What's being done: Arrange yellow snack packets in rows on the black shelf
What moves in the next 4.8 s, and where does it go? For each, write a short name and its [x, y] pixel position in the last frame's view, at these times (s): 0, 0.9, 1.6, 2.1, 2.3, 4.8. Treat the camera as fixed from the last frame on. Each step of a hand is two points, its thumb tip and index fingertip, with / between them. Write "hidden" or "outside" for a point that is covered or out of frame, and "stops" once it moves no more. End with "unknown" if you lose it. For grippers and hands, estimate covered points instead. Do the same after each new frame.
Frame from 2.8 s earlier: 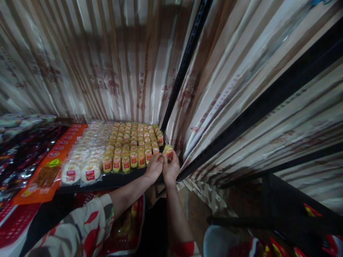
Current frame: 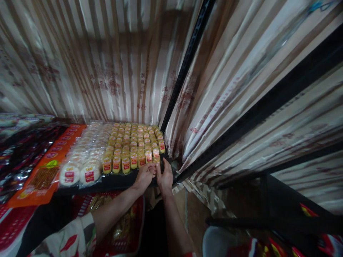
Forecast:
right hand: [160, 164]/[164, 158] [165, 158]/[171, 152] [163, 152]/[166, 148] stops

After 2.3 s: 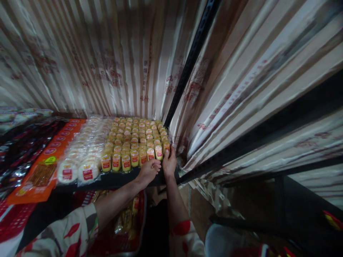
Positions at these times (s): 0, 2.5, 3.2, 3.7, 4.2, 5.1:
yellow snack packet with red label: hidden hidden hidden [124, 204] [142, 192] [170, 159]

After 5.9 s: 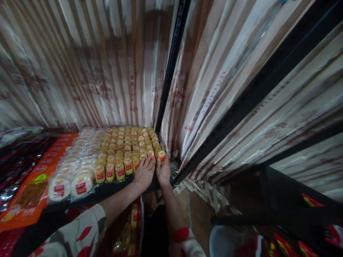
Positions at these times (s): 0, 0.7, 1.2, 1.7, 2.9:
left hand: [153, 170]/[156, 164] [152, 170]/[154, 166] [153, 172]/[156, 167] [158, 177]/[162, 170] [156, 176]/[160, 167]
right hand: [160, 159]/[164, 154] [158, 157]/[162, 153] [159, 156]/[162, 152] [164, 155]/[164, 151] [162, 144]/[159, 142]

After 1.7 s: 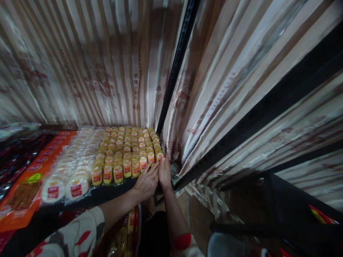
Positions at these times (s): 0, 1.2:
right hand: [164, 158]/[165, 154] [163, 146]/[159, 144]

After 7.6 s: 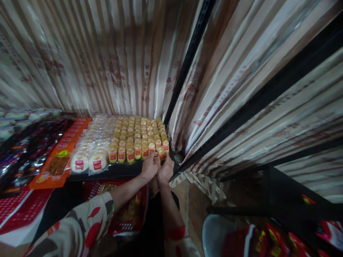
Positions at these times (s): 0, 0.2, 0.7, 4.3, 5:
right hand: [160, 158]/[165, 153] [161, 156]/[165, 152] [161, 160]/[161, 155] [125, 194]/[127, 188] [120, 196]/[127, 186]

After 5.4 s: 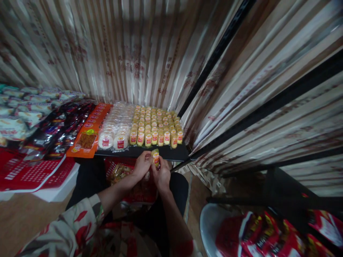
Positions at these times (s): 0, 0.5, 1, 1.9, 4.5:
yellow snack packet with red label: [156, 158] [157, 147] [156, 142] stops
left hand: [152, 158]/[153, 155] [153, 154]/[155, 149] [154, 150]/[155, 147] [153, 151]/[156, 148] [136, 181]/[138, 179]
right hand: [154, 162]/[158, 156] [156, 149]/[160, 144] [156, 148]/[158, 146] [157, 149]/[156, 147] unknown

